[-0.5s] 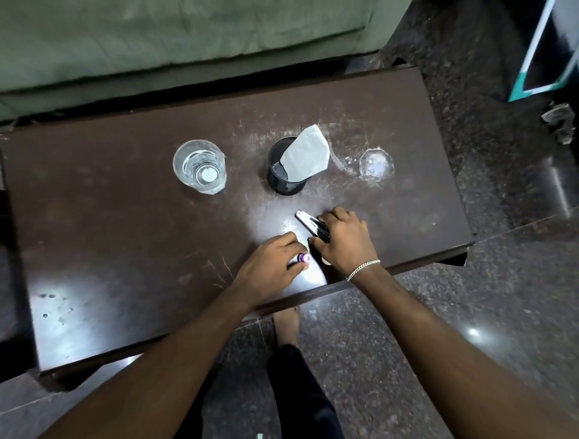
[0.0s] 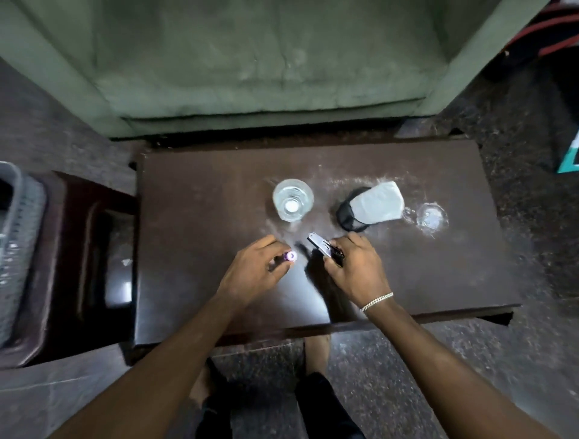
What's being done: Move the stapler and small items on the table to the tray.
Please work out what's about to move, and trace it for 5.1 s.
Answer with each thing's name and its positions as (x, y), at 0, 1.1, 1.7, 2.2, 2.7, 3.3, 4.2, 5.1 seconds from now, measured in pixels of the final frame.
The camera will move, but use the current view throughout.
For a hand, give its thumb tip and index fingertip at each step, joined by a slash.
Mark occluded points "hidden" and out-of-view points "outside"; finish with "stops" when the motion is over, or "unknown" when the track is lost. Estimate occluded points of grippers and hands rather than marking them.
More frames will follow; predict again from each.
silver and black stapler: (326, 247) outside outside outside stops
small purple bottle: (287, 257) outside stops
small white-capped bottle: (380, 294) (380, 294) (380, 294) (380, 294) (380, 294) (377, 292) (373, 288) outside
left hand: (290, 260)/(289, 256) outside outside outside (74, 279)/(37, 221) (319, 290)/(310, 240) (370, 290)/(370, 282) outside
right hand: (328, 263)/(333, 249) outside outside outside (97, 275)/(128, 211) (332, 278)/(359, 245) (374, 296)/(374, 285) outside

